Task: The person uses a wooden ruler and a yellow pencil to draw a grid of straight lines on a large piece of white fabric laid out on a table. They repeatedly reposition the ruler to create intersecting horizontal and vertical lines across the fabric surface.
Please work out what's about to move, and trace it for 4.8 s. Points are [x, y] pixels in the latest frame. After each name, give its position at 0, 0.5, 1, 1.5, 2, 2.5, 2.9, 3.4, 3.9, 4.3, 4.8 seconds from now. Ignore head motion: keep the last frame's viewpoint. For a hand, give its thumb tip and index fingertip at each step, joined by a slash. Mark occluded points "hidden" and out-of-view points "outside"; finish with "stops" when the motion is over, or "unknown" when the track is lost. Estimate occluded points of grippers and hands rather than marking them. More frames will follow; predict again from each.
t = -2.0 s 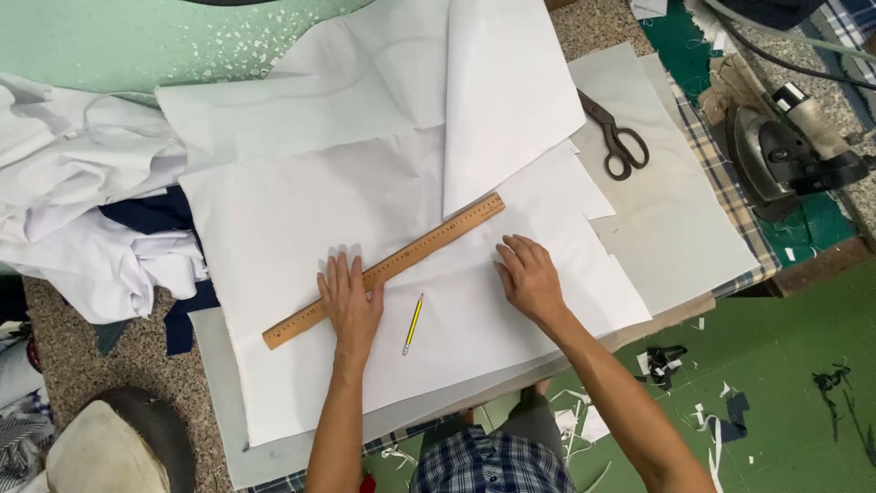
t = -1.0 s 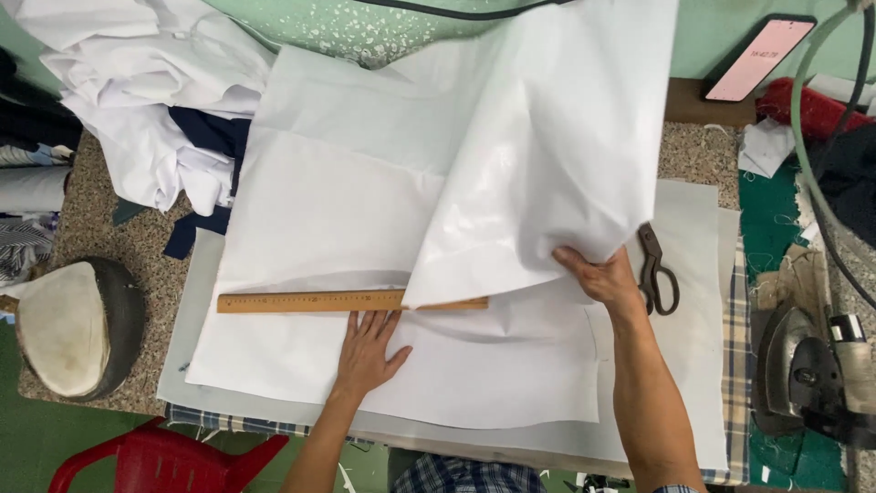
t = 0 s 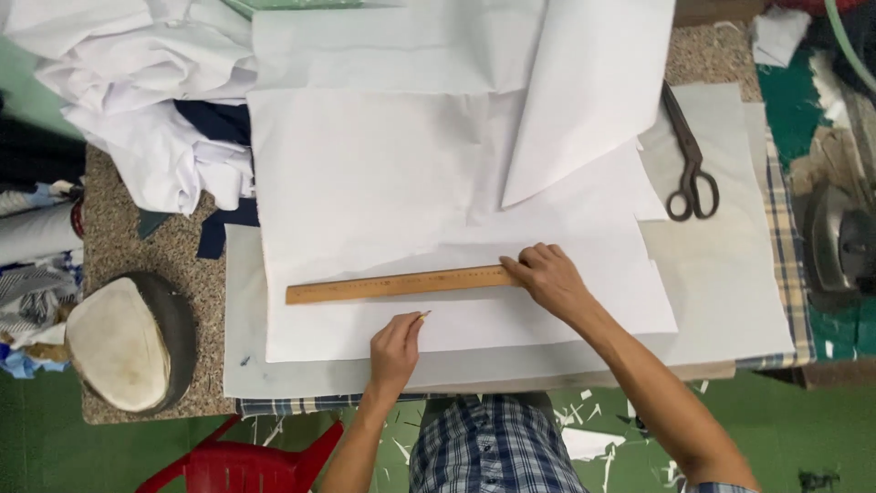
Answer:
wooden ruler: [411, 283] [473, 308] [487, 316] [549, 345] [555, 349] [554, 348] [549, 343] [552, 343] [548, 344] [514, 346] [490, 350]
yellow pencil: [419, 316] [551, 324] [698, 333] [699, 354] [700, 344] [700, 333] [699, 333] [703, 331] [677, 293] [486, 316] [418, 331]
left hand: [418, 321]/[423, 318] [550, 369]/[551, 381] [494, 332]/[473, 304] [517, 352]/[471, 342] [521, 355]/[471, 350] [520, 353]/[466, 348] [515, 348]/[467, 344] stops
right hand: [516, 271]/[507, 261] [535, 383]/[537, 355] [683, 331]/[695, 320] [674, 354]/[684, 345] [682, 362]/[689, 337] [682, 364]/[689, 325] [681, 354]/[686, 329] [686, 353]/[692, 325] [658, 293]/[657, 287] [483, 319]/[477, 318] [418, 334]/[414, 335]

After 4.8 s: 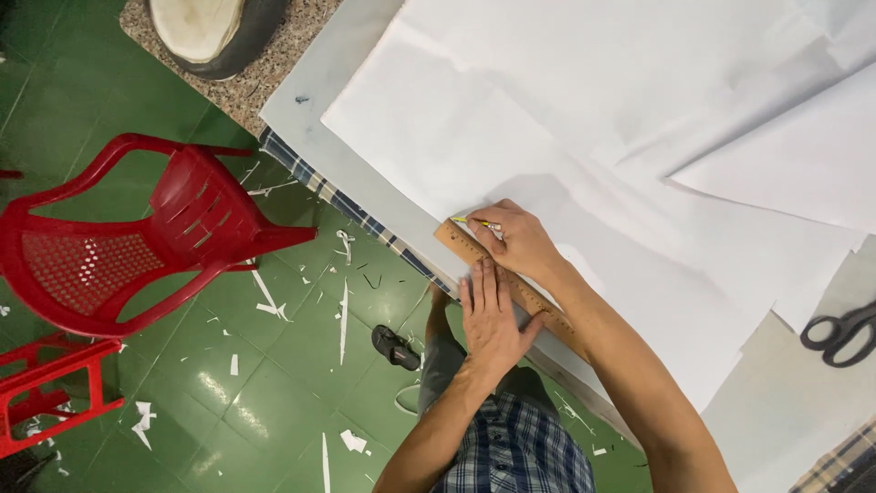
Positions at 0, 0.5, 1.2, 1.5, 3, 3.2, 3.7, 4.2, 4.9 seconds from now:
wooden ruler: [526, 297] [565, 331] [544, 314] [536, 315] outside [596, 491] [604, 488] stops
yellow pencil: [478, 222] [751, 457] [603, 431] [592, 418] [775, 407] [770, 408] [765, 396] [756, 390] [801, 406]
left hand: [546, 316]/[503, 268] [548, 315]/[498, 268] [548, 298]/[527, 238] [548, 304]/[533, 241] [635, 461]/[632, 443] [639, 453]/[636, 436] [646, 452]/[638, 437] stops
right hand: [473, 225]/[468, 222] [750, 468]/[741, 451] [578, 443]/[592, 430] [548, 437]/[569, 419] [752, 407]/[751, 396] [746, 407]/[737, 404] [747, 396]/[744, 391] [740, 390]/[742, 388] [779, 394]/[780, 398]

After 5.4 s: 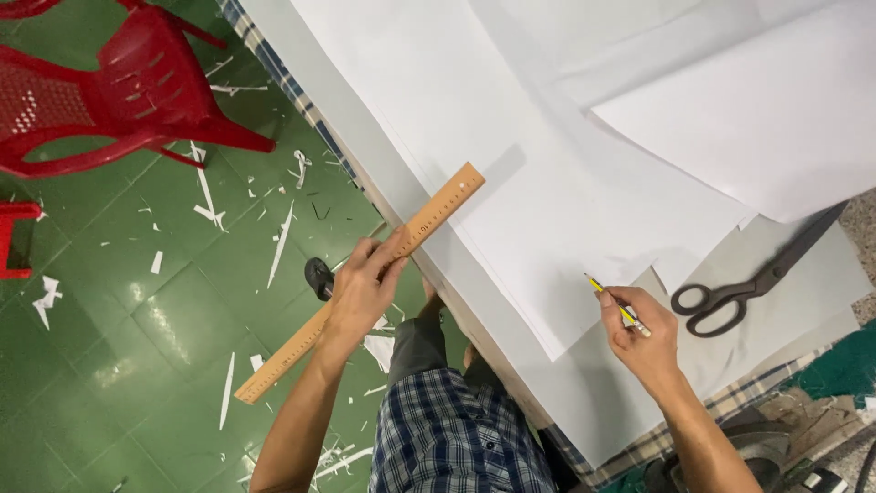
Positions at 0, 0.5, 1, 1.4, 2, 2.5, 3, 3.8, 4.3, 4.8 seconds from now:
wooden ruler: [360, 282] [352, 258] [355, 263] [354, 266] [352, 270] [346, 263] [493, 254] [504, 252] stops
yellow pencil: [617, 304] [542, 222] [529, 195] [524, 195] [516, 196] [566, 219] [619, 368] [609, 397] stops
left hand: [400, 258]/[402, 229] [406, 244]/[410, 223] [406, 246]/[410, 225] [406, 248]/[407, 232] [404, 251]/[407, 231] [396, 243]/[399, 234] [463, 208]/[449, 225] [499, 242]/[459, 184] stops
right hand: [605, 293]/[605, 295] [529, 216]/[530, 212] [515, 191]/[515, 188] [507, 191]/[506, 187] [500, 194]/[501, 191] [556, 208]/[549, 208] [575, 372]/[601, 346] [587, 386]/[598, 377] stops

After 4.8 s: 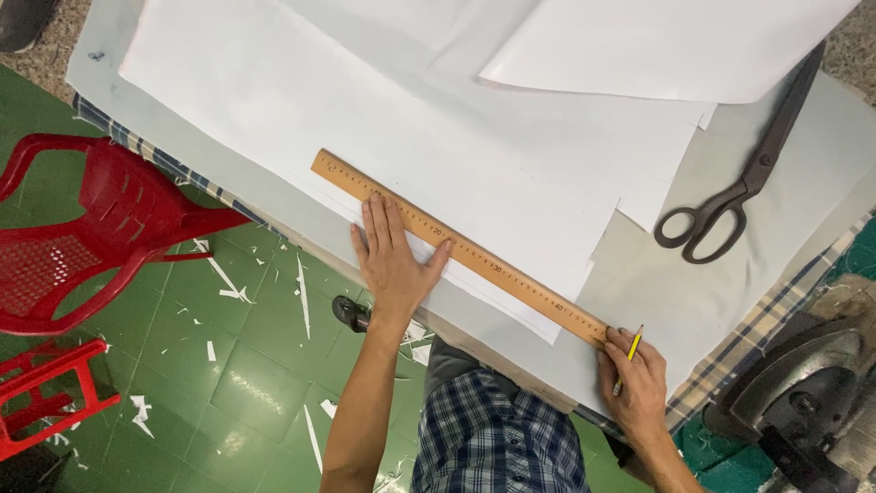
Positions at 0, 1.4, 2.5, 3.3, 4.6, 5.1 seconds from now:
wooden ruler: [460, 248] [463, 250] [453, 238] [403, 265] [486, 326] [543, 289]
yellow pencil: [628, 359] [630, 361] [503, 244] [678, 334] [724, 236] [717, 240]
left hand: [450, 241]/[386, 197] [451, 241]/[388, 198] [453, 239]/[394, 196] [391, 252]/[313, 231] [482, 351]/[465, 321] [543, 294]/[539, 298]
right hand: [603, 354]/[608, 345] [603, 356]/[610, 345] [488, 247]/[513, 258] [662, 337]/[652, 321] [717, 229]/[702, 224] [705, 236]/[695, 231]

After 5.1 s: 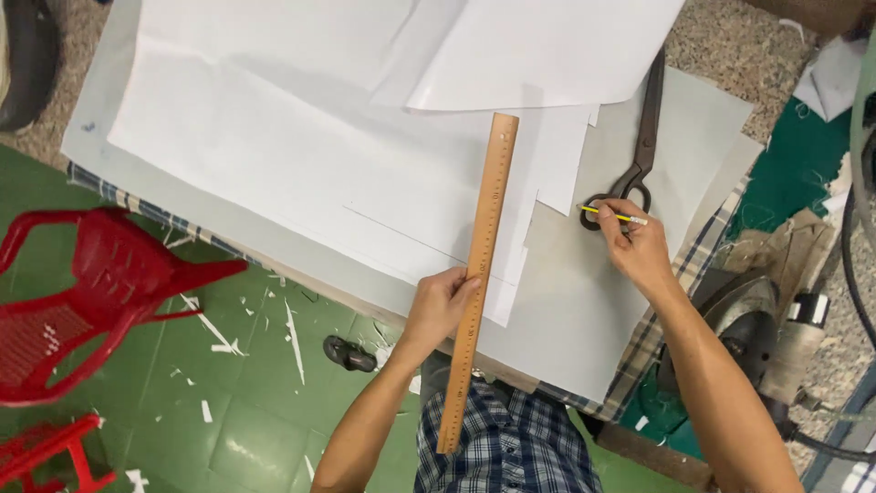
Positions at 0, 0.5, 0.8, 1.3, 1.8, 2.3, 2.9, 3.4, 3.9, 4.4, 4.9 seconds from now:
wooden ruler: [478, 278] [487, 284] [486, 284] [483, 285] [484, 284] [483, 283] [483, 285] [311, 231] [430, 364] [444, 369] [446, 369]
yellow pencil: [613, 215] [567, 287] [561, 296] [550, 260] [546, 241] [545, 239] [500, 371] [609, 322] [573, 232] [565, 227] [556, 230]
left hand: [478, 281]/[477, 287] [490, 273]/[483, 285] [488, 274]/[481, 286] [487, 275]/[478, 287] [486, 273]/[477, 286] [486, 273]/[477, 286] [486, 275]/[477, 286] [318, 270]/[322, 245] [459, 335]/[455, 319] [469, 344]/[461, 326] [470, 346]/[460, 326]
right hand: [602, 213]/[596, 211] [564, 277]/[555, 269] [558, 288]/[554, 278] [541, 253]/[540, 243] [537, 232]/[535, 226] [535, 230]/[535, 222] [489, 359]/[482, 361] [594, 312]/[588, 309] [561, 232]/[552, 232] [553, 231]/[548, 232] [543, 234]/[537, 235]

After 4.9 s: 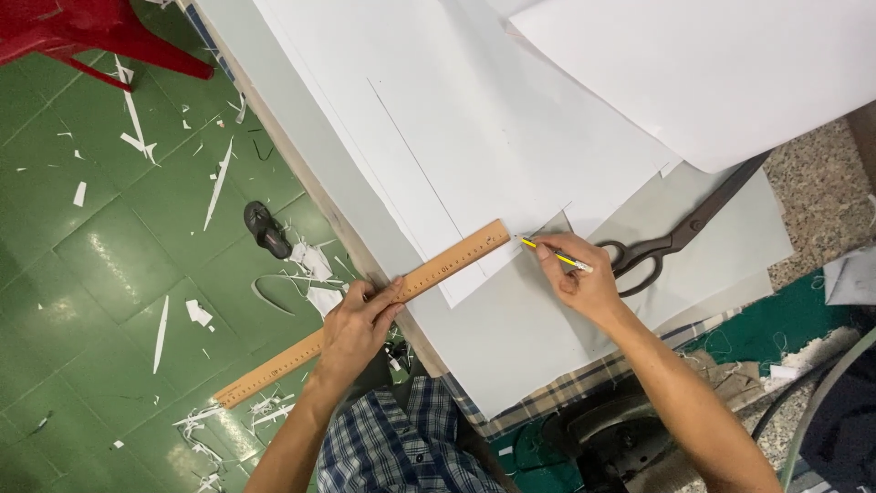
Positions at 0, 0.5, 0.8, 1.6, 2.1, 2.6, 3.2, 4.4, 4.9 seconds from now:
wooden ruler: [363, 315] [361, 316] [348, 298] [256, 148] [251, 151] [219, 57] [428, 132] stops
yellow pencil: [554, 253] [545, 254] [567, 255] [449, 76] [440, 65] [580, 155] [516, 315] [520, 310] [522, 308]
left hand: [399, 307]/[402, 282] [400, 307]/[402, 286] [386, 290]/[388, 266] [294, 145]/[300, 123] [292, 145]/[299, 129] [230, 79]/[238, 70] [423, 123]/[381, 35] [433, 126]/[391, 43] [437, 136]/[390, 44]
right hand: [539, 248]/[533, 245] [527, 247]/[524, 244] [553, 242]/[546, 245] [430, 73]/[426, 65] [421, 63]/[419, 56] [564, 149]/[561, 128] [489, 308]/[513, 293] [510, 300]/[515, 289] [510, 300]/[515, 290]

